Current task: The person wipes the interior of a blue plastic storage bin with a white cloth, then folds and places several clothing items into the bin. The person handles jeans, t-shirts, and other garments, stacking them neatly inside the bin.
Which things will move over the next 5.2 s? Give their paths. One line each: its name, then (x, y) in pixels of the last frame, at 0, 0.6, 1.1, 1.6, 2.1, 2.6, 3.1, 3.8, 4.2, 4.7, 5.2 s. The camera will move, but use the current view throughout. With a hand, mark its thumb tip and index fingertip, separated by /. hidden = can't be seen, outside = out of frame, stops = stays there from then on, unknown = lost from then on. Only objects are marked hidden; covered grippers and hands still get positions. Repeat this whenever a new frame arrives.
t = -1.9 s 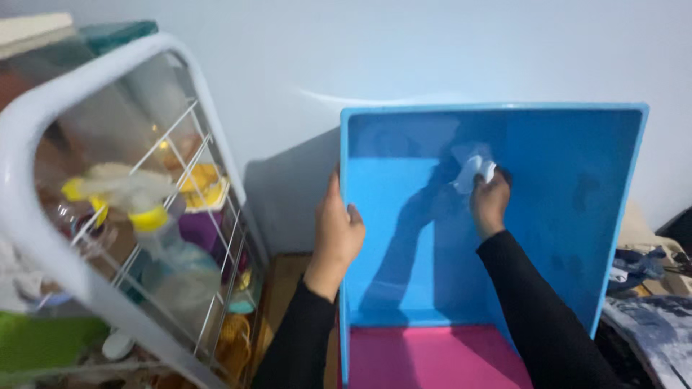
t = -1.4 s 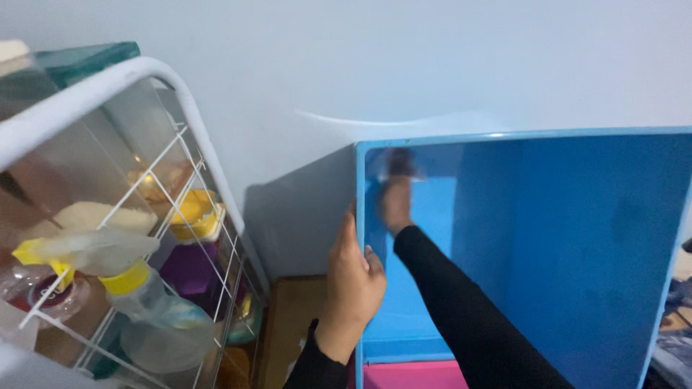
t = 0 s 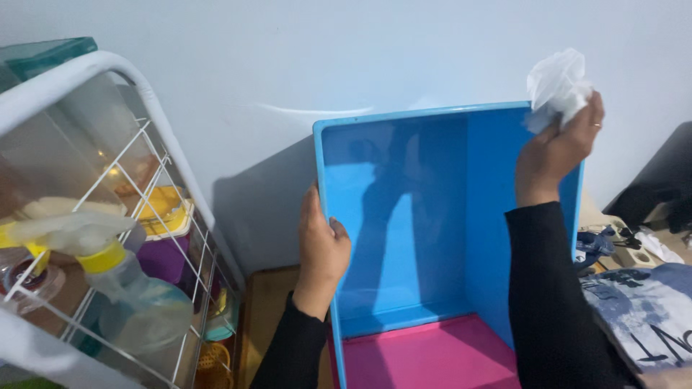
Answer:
blue plastic storage bin with pink end: (443, 254) (448, 253) (456, 242) (474, 241) (473, 238) (471, 244) (467, 239) (456, 243) stops
white wiping cloth: (558, 89) (365, 108) (356, 182) (377, 150) (344, 188) (455, 154) (448, 137) (405, 203) (467, 135) (569, 127) (475, 130)
left hand: (331, 219)/(321, 178) (330, 220)/(318, 178) (338, 225)/(314, 177) (342, 236)/(328, 188) (340, 229)/(326, 182) (339, 234)/(326, 188) (336, 230)/(324, 183) stops
right hand: (564, 107)/(579, 91) (380, 139)/(373, 109) (384, 195)/(377, 181) (378, 149)/(388, 137) (341, 198)/(337, 195) (425, 174)/(428, 161) (441, 152)/(439, 139) (416, 209)/(407, 201) (465, 136)/(467, 131) (567, 145)/(577, 119) (471, 139)/(471, 133)

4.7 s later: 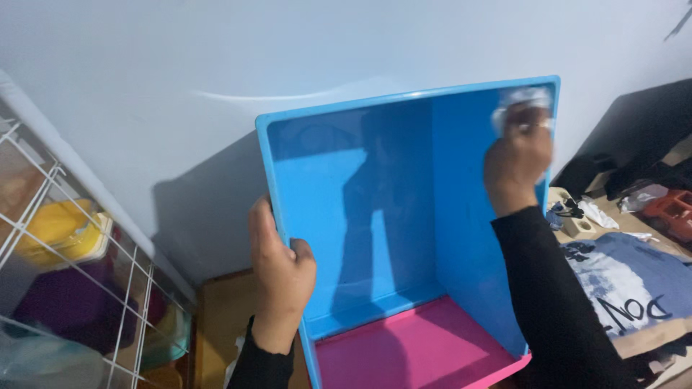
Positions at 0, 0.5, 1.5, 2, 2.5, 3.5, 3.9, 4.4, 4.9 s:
blue plastic storage bin with pink end: (411, 238) (409, 230) (421, 211) (411, 222) (420, 227) (417, 229) (414, 228) (415, 228) (427, 238)
white wiping cloth: (521, 108) (429, 111) (371, 187) (415, 142) (334, 209) (314, 202) (381, 160) (309, 151) (324, 237)
left hand: (295, 238)/(277, 191) (293, 237)/(277, 187) (304, 239)/(280, 195) (288, 249)/(262, 193) (289, 237)/(257, 180) (280, 207)/(249, 160) (275, 206)/(246, 163) (275, 208)/(244, 162) (268, 209)/(241, 171)
right hand: (520, 126)/(528, 100) (426, 122)/(425, 116) (367, 201)/(364, 187) (412, 162)/(411, 148) (354, 224)/(347, 211) (312, 220)/(299, 206) (366, 206)/(362, 189) (284, 148)/(287, 127) (301, 253)/(299, 248)

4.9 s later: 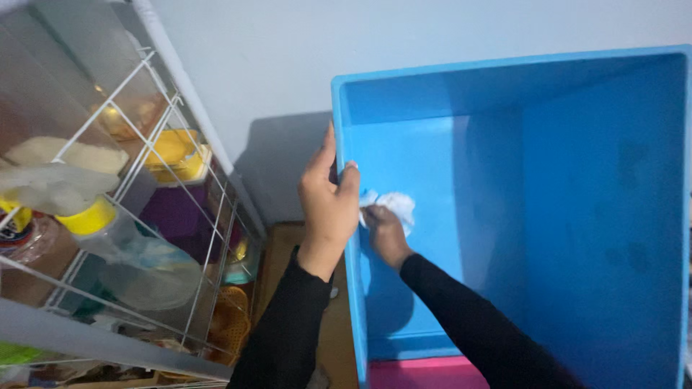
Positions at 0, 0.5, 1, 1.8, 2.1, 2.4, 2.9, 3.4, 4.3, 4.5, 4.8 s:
blue plastic storage bin with pink end: (514, 232) (511, 251) (508, 239) (501, 238) (497, 238) (497, 232) (491, 231) (496, 234) (489, 241) stops
white wiping cloth: (389, 207) (392, 316) (449, 183) (460, 263) (477, 224) (529, 112) (522, 234) (524, 325) (516, 311) (469, 321) (380, 321)
left hand: (349, 167)/(332, 123) (368, 171)/(352, 122) (367, 174)/(357, 157) (369, 174)/(359, 159) (369, 177)/(358, 162) (369, 176)/(359, 161) (368, 176)/(361, 160) (363, 175)/(357, 162) (367, 173)/(359, 159) (373, 172)/(364, 159) (376, 174)/(367, 163)
right hand: (364, 218)/(362, 213) (387, 339)/(378, 335) (454, 201)/(444, 186) (454, 278)/(447, 265) (475, 241)/(475, 232) (515, 130)/(516, 130) (508, 236)/(515, 232) (498, 317)/(501, 318) (504, 327)/(509, 328) (457, 338)/(460, 339) (368, 337)/(371, 341)

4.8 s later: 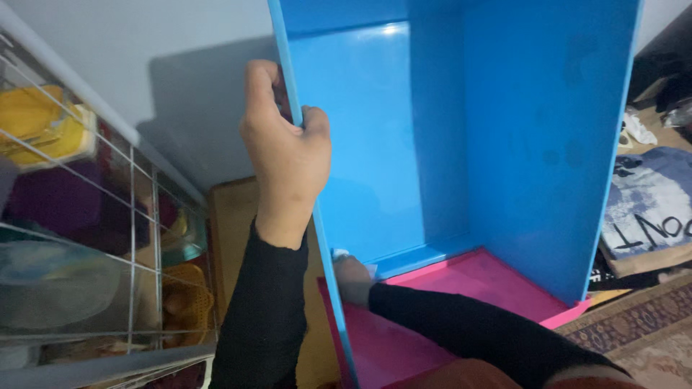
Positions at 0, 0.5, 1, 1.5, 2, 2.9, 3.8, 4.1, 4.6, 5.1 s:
blue plastic storage bin with pink end: (449, 157) (453, 154) (441, 159) (446, 158) (453, 155) (457, 145) (461, 146) (460, 146) (463, 145) (459, 156)
white wiping cloth: (348, 260) (358, 255) (353, 275) (355, 260) (434, 154) (450, 141) (337, 176) (342, 141) (284, 48) (332, 241)
left hand: (310, 102)/(295, 88) (307, 107)/(292, 93) (295, 112)/(281, 102) (296, 113)/(283, 103) (303, 120)/(284, 88) (309, 138)/(289, 97) (305, 137)/(284, 103) (306, 137)/(288, 107) (304, 145)/(289, 120) (304, 143)/(290, 119)
right hand: (339, 278)/(342, 280) (336, 274)/(335, 274) (352, 267)/(343, 264) (332, 273)/(330, 270) (435, 167)/(432, 157) (442, 148)/(440, 145) (343, 185)/(332, 176) (358, 147)/(355, 142) (289, 70)/(285, 60) (335, 258)/(325, 242)

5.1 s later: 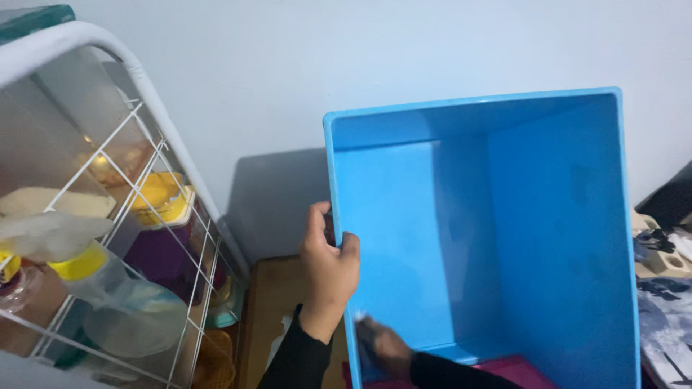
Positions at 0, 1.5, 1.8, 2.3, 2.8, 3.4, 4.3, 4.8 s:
blue plastic storage bin with pink end: (481, 254) (474, 261) (483, 255) (485, 259) (470, 262) (468, 272) (475, 246) (475, 234)
white wiping cloth: (362, 322) (325, 208) (314, 147) outside (466, 288) (524, 370) (493, 292) (363, 312)
left hand: (350, 229)/(342, 210) (257, 225)/(321, 197) (256, 197)/(328, 189) (347, 227)/(331, 218) (340, 237)/(337, 229) (342, 237)/(338, 231) (351, 250)/(347, 248) (351, 258)/(347, 255)
right hand: (364, 340)/(355, 322) (347, 239)/(321, 215) (323, 156)/(326, 140) outside (484, 299)/(466, 286) (529, 363)/(532, 352) (483, 309)/(481, 293) (367, 329)/(362, 322)

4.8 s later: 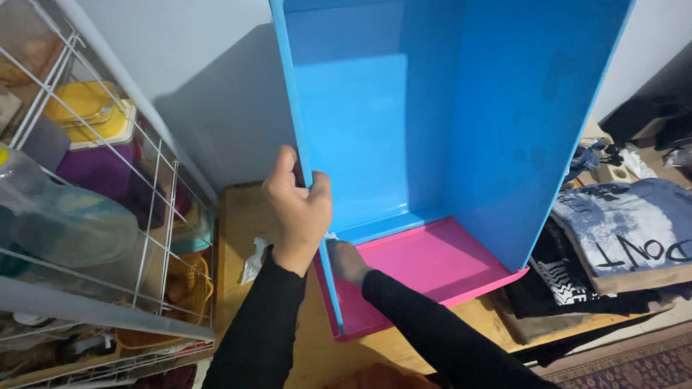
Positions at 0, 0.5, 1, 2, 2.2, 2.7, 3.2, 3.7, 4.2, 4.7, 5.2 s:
blue plastic storage bin with pink end: (438, 135) (450, 138) (434, 134) (445, 132) (444, 129) (440, 126) (437, 129) (434, 142) (429, 157) (416, 163) (457, 176)
white wiping cloth: (332, 239) (429, 236) (333, 245) (351, 249) (411, 213) (364, 217) (347, 222) (334, 260) outside outside outside
gray rag: (292, 326) (292, 326) (292, 326) (292, 326) (292, 326) (292, 326) (292, 326) (292, 326) (292, 326) (318, 300) (349, 270)
left hand: (312, 168)/(308, 164) (317, 162)/(309, 163) (311, 162)/(305, 162) (310, 156)/(304, 155) (314, 156)/(305, 159) (311, 158)/(305, 157) (312, 157)/(309, 154) (304, 158)/(297, 155) (321, 154)/(314, 141) (307, 151)/(299, 155) (314, 156)/(295, 135)
right hand: (337, 253)/(331, 247) (416, 238)/(418, 234) (327, 278)/(325, 268) (366, 251)/(356, 248) (395, 216)/(402, 211) (381, 228)/(367, 219) (338, 232)/(336, 234) (345, 268)/(337, 264) (320, 377)/(303, 373) (251, 377)/(238, 362) (370, 243)/(351, 224)

